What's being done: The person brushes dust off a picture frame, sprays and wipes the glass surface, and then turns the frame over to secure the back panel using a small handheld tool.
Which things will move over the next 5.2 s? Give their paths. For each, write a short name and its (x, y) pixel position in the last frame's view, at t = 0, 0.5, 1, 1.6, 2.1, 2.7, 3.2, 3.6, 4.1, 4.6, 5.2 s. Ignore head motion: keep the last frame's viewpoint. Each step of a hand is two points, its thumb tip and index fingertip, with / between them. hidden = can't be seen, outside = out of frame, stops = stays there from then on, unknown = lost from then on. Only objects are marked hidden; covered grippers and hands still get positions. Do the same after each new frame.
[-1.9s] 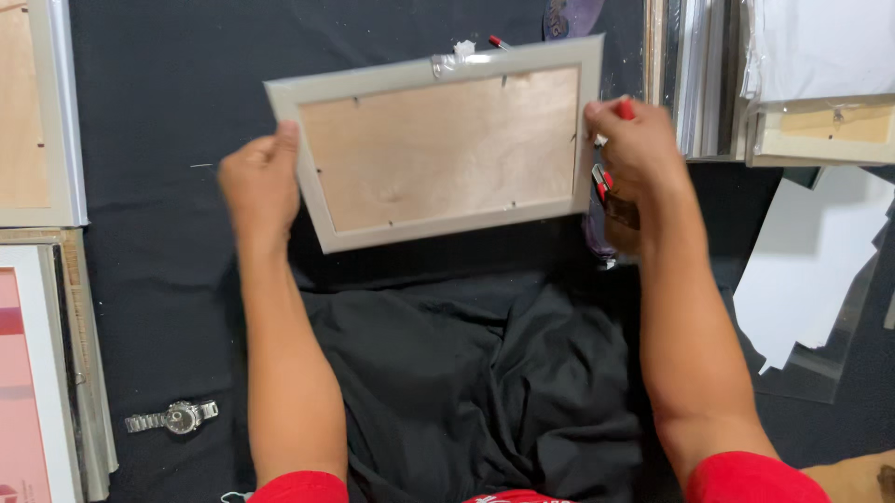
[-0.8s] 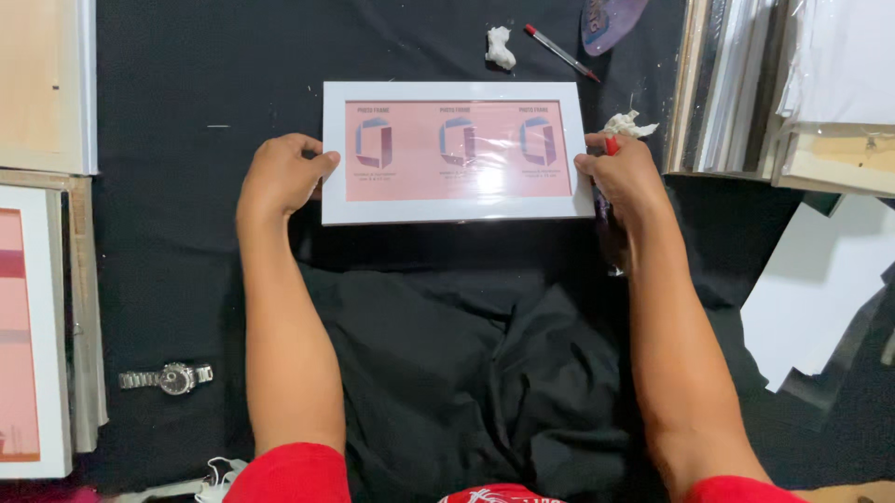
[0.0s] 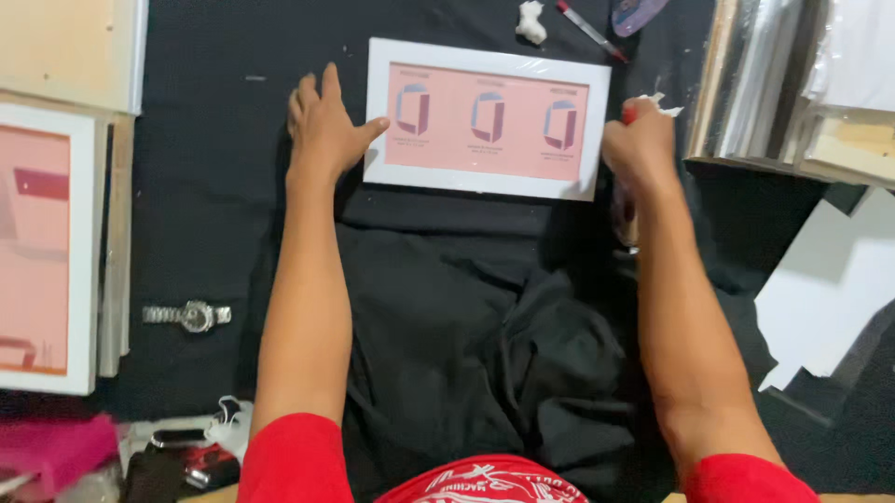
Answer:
paintbrush with red-tipped wooden handle: (624, 196) (464, 151) (612, 153) (585, 141) (540, 132) (651, 80) (621, 80) (421, 134) (472, 73) (589, 130) (553, 163)
left hand: (383, 119)/(325, 66) (390, 147)/(313, 94) (387, 143)/(317, 95) (390, 144)/(319, 95) (394, 185)/(316, 95) stops
right hand: (622, 135)/(619, 126) (477, 146)/(470, 146) (622, 149)/(618, 155) (586, 137)/(586, 136) (552, 125)/(546, 131) (641, 92)/(644, 91) (623, 90)/(620, 81) (415, 117)/(423, 132) (480, 67)/(480, 83) (592, 125)/(589, 128) (565, 159)/(554, 168)

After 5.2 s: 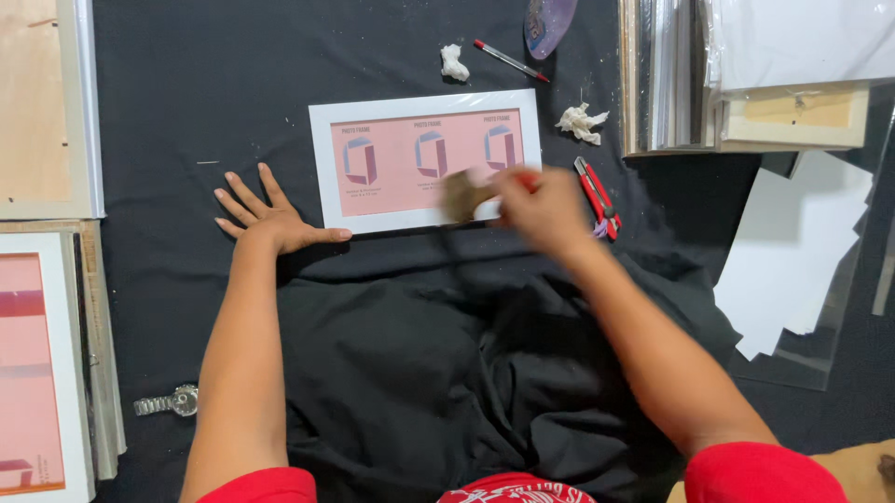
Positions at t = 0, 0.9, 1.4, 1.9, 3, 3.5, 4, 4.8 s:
paintbrush with red-tipped wooden handle: (484, 191) (482, 163) (516, 147) (357, 119) (329, 195) (504, 196) (582, 169) (580, 169)
purple spray bottle with blue collar: (550, 24) (550, 24) (550, 24) (550, 24) (550, 24) (550, 24) (550, 24) (489, 126)
left hand: (349, 242)/(258, 168) (353, 239)/(262, 165) (350, 242)/(259, 167) (349, 237)/(258, 165) (344, 243)/(257, 165) (344, 244)/(257, 166) (338, 209)/(255, 165) (314, 143)/(276, 125)
right hand: (493, 186)/(487, 195) (497, 158)/(493, 163) (524, 141)/(526, 137) (363, 108)/(362, 112) (342, 194)/(333, 184) (514, 182)/(514, 179) (547, 197)/(582, 173) unknown

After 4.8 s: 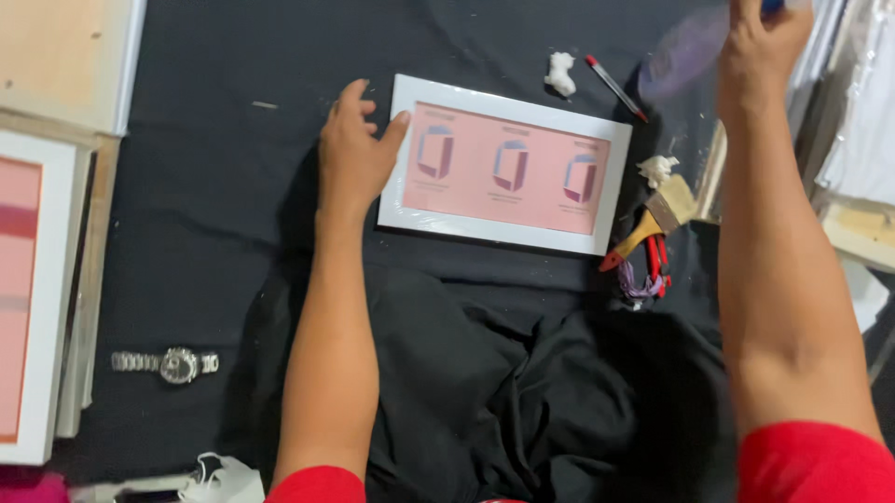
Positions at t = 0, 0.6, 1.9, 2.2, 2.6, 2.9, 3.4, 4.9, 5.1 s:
purple spray bottle with blue collar: (607, 149) (539, 229) (710, 88) stops
crumpled white tissue wad: (561, 74) (561, 74) (561, 74) (556, 65) (494, 171) hidden hidden hidden (425, 142)
left hand: (404, 117)/(362, 83) (412, 128)/(373, 98) (413, 132)/(377, 115) (403, 136)/(381, 145) (400, 157)/(383, 152) (399, 162)/(382, 155) (395, 165)/(378, 152) (392, 159)/(390, 163) (394, 158)/(390, 162)

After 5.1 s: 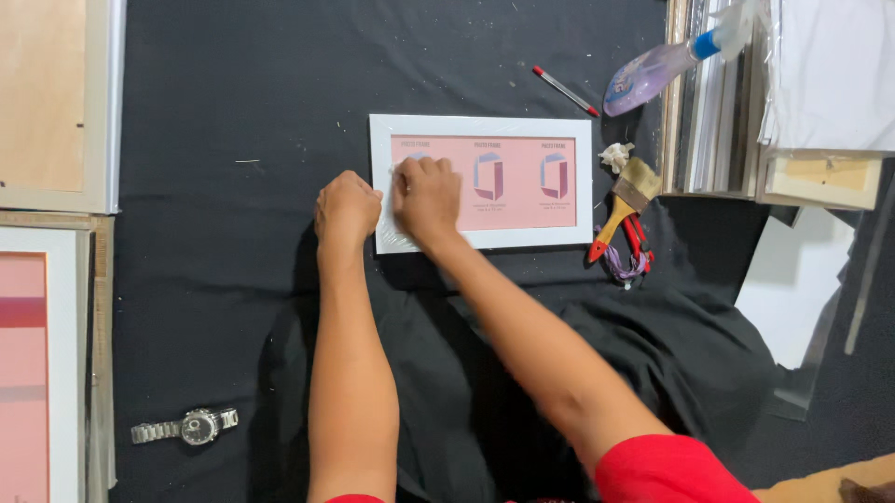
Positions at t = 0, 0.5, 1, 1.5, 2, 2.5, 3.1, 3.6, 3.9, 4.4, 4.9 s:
crumpled white tissue wad: (400, 173) (411, 155) (423, 136) (436, 116) hidden hidden (570, 214) (484, 119) (512, 132) (565, 158) (629, 190)
left hand: (373, 193)/(371, 197) (377, 193)/(371, 194) (378, 192)/(371, 185) (375, 190)/(368, 153) (382, 177)/(359, 149) (399, 197)/(368, 152) (399, 200)/(369, 154) (401, 202)/(367, 155) (398, 202)/(369, 159) (404, 200)/(371, 157) (391, 178)/(359, 159)
right hand: (408, 187)/(409, 180) (490, 165)/(490, 162) (548, 152)/(549, 154) (440, 130)/(440, 132) (385, 239)/(388, 233) (559, 236)/(561, 237) (575, 212)/(583, 210) (494, 133)/(491, 123) (407, 145)/(406, 144) (458, 220)/(461, 221) (629, 189)/(630, 181)

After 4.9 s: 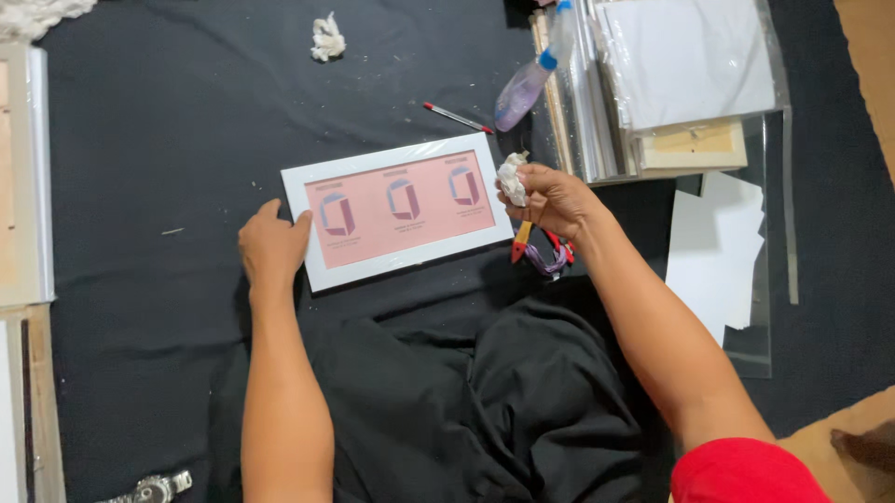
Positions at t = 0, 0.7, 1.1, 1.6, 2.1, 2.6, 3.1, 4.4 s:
white picture frame with pink three-logo insert: (400, 208) (400, 198) (393, 188) (334, 202) (335, 183) (371, 165) (364, 190) (220, 135)
crumpled white tissue wad: (513, 179) (540, 141) stops
left hand: (305, 213)/(275, 203) (304, 207)/(291, 226) (286, 202)/(289, 215) (127, 213)/(206, 170) (91, 235)/(137, 185) (188, 188)/(245, 176) (245, 180)/(238, 226) (216, 308)/(156, 287)
right hand: (511, 178)/(512, 172) (482, 188)/(494, 188) (488, 164)/(494, 167) (484, 224)/(483, 201) (493, 173)/(475, 187) (507, 146)/(508, 134) (492, 155)/(490, 147) (368, 124)/(371, 101)

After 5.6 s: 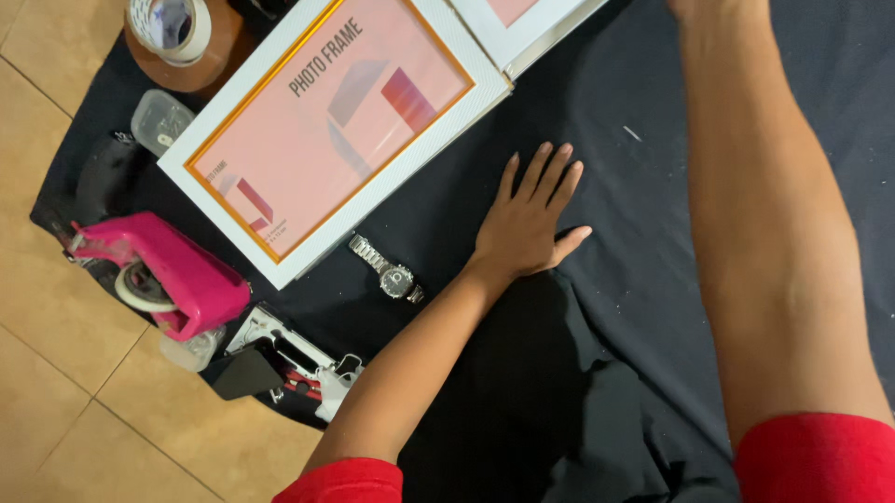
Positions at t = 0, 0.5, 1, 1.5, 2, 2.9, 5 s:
left hand: (591, 226)/(580, 161) (590, 227)/(581, 162) (588, 226)/(582, 161) (590, 227)/(583, 160) (593, 233)/(583, 164) (589, 224)/(584, 158) (831, 279)/(784, 246)

